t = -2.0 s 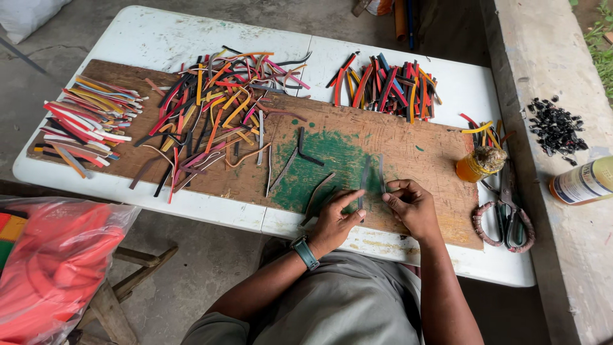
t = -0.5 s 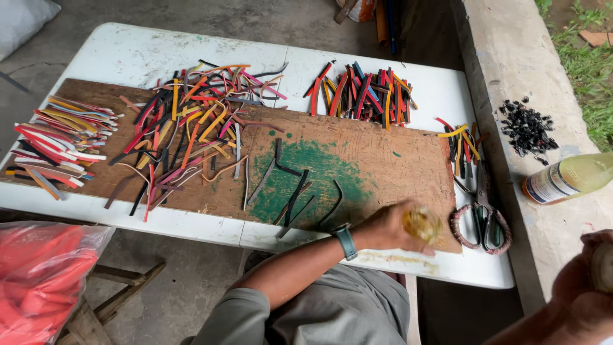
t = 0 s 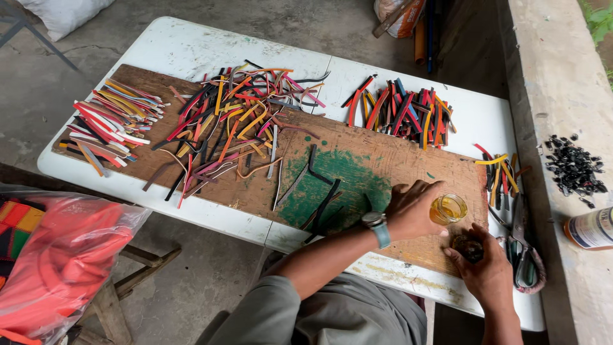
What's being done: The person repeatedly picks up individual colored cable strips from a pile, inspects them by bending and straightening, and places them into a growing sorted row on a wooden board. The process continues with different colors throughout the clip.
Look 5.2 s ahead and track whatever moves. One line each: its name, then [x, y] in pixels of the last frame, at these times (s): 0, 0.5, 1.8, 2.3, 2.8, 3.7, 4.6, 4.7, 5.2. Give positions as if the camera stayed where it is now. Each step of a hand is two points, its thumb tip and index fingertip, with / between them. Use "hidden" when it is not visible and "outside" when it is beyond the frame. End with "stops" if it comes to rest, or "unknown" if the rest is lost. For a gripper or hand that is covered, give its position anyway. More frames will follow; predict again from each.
dark maroon strip: [297, 128] [297, 128] [311, 132] [317, 140] [312, 148] [311, 218] [268, 172] stops
left hand: [443, 232]/[441, 186] [275, 147]/[264, 149] [305, 130]/[306, 127] [315, 149]/[312, 133] [310, 158]/[308, 134] [314, 211]/[321, 202] [262, 129]/[254, 123] [257, 119]/[256, 111] [255, 109]/[251, 100]
right hand: [444, 253]/[476, 226] [455, 240]/[489, 212] [448, 227]/[468, 198] [446, 228]/[466, 202] [448, 226]/[469, 200] [445, 231]/[465, 197] [446, 234]/[476, 203] [440, 231]/[456, 202] [452, 230]/[458, 205]

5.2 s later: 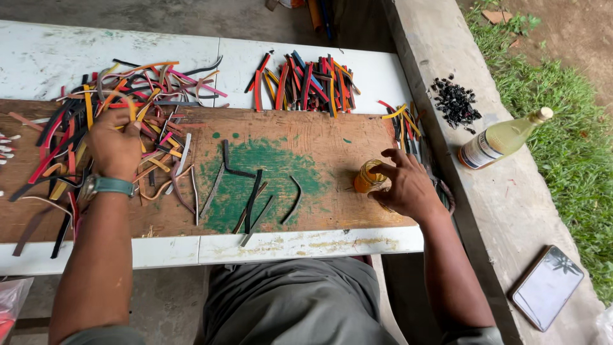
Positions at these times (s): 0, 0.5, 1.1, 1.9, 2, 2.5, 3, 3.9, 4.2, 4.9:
yellow-orange strip: [119, 99] [221, 186] [288, 205] [323, 225] [326, 229] [322, 236] [320, 233] [321, 218] [310, 221] [318, 221]
left hand: [137, 122]/[128, 112] [218, 182]/[219, 170] [289, 198]/[293, 178] [310, 217]/[320, 182] [314, 221]/[325, 184] [312, 226]/[323, 188] [307, 225]/[321, 186] [310, 221]/[315, 194] [308, 222]/[311, 195] [305, 231]/[316, 185]
right hand: [372, 195]/[372, 170] [364, 203]/[369, 179] [375, 212]/[382, 188] [372, 239]/[356, 187] [367, 240]/[347, 189] [353, 227]/[349, 178] [330, 249]/[326, 211] [376, 197]/[377, 182] [371, 195]/[373, 182] [343, 265]/[317, 213]

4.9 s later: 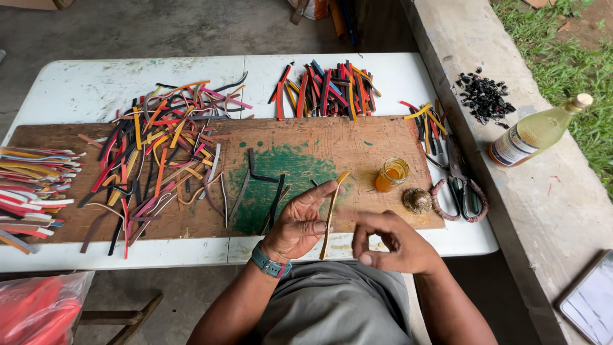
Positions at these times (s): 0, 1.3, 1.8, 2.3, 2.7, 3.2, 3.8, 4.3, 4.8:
yellow-orange strip: [330, 215] [331, 211] [371, 152] [362, 149] stops
light gray strip: [216, 163] [216, 163] [216, 163] [216, 163] [219, 154] [199, 132] [218, 163] [308, 215] [312, 208]
left hand: [325, 228]/[335, 184] [322, 233]/[335, 178] [370, 147]/[386, 133] [343, 154]/[345, 137] [216, 163]/[210, 161] [202, 139]/[198, 133] [219, 150]/[218, 142] [314, 199]/[307, 181] [314, 195]/[307, 185]
right hand: [363, 262]/[337, 211] [350, 251]/[337, 211] [366, 261]/[355, 228] [362, 259]/[349, 230] [401, 202]/[407, 182] [394, 194]/[400, 175] [389, 205]/[391, 186] [339, 230]/[338, 178] [326, 223]/[337, 177]

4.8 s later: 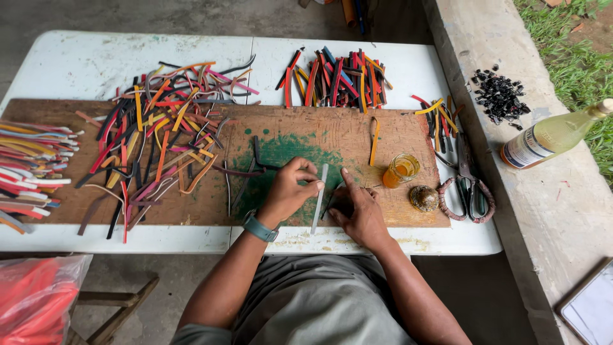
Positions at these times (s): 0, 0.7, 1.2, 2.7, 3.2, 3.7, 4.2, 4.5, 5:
light gray strip: [320, 198] [334, 220] [329, 212] [332, 200] [333, 193] [338, 199] [342, 192] [341, 185] [343, 191]
left hand: [321, 185]/[315, 174] [328, 212]/[340, 179] [323, 204]/[337, 172] [321, 218]/[334, 171] [322, 208]/[334, 164] [326, 212]/[341, 167] [328, 220]/[342, 168] [326, 218]/[339, 159] [329, 224]/[345, 163]
right hand: [333, 214]/[346, 167] [369, 230]/[358, 183] [353, 233]/[348, 187] [402, 183]/[405, 171] [385, 214]/[378, 181] [355, 242]/[344, 203] [348, 249]/[344, 201] [339, 269]/[332, 218] [342, 246]/[339, 210]

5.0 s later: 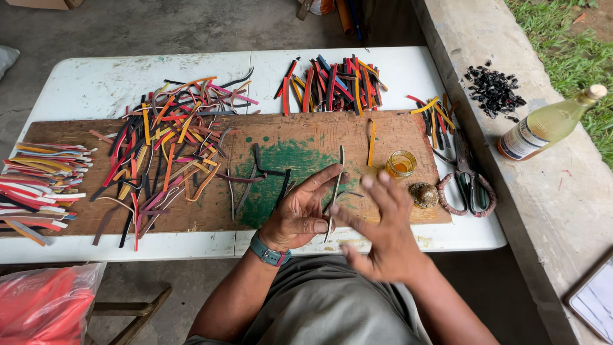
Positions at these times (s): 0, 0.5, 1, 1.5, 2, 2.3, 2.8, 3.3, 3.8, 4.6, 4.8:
light gray strip: [335, 194] [366, 145] [372, 143] [360, 144] stops
gray strip with dark edge: hidden hidden hidden hidden [211, 121] [217, 124] [235, 154] [297, 190] [313, 210] [316, 218] [315, 221]
left hand: [325, 227]/[340, 167] [369, 145]/[375, 129] [372, 153]/[376, 123] [303, 140]/[300, 137] [233, 137]/[223, 126] [211, 114]/[212, 115] [232, 139]/[230, 132] [297, 189]/[297, 171] [312, 212]/[313, 187] [314, 219]/[316, 192] [312, 221]/[314, 193]
right hand: [341, 247]/[335, 213] [452, 211]/[464, 174] [457, 207]/[473, 175] [437, 202]/[452, 175] [399, 195]/[408, 166] [400, 185]/[404, 169] [395, 188]/[397, 168] [390, 191]/[397, 175] [404, 201]/[406, 174] [381, 232]/[381, 200] [370, 238]/[369, 199]

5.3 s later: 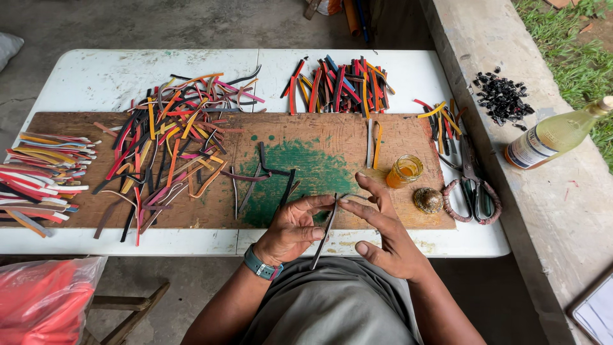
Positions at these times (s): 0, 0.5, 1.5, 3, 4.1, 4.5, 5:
gray strip with dark edge: [325, 232] [324, 229] [325, 203] [342, 188] [361, 144] [367, 146] [362, 149]
left hand: [321, 232]/[331, 199] [319, 231]/[332, 194] [318, 214]/[325, 183] [332, 215]/[344, 167] [358, 164]/[365, 129] [360, 154]/[367, 129] [345, 146]/[339, 132]
right hand: [357, 248]/[342, 204] [348, 246]/[338, 206] [340, 254]/[335, 211] [364, 258]/[349, 213] [448, 208]/[472, 170] [481, 210]/[512, 178] [464, 207]/[489, 181]

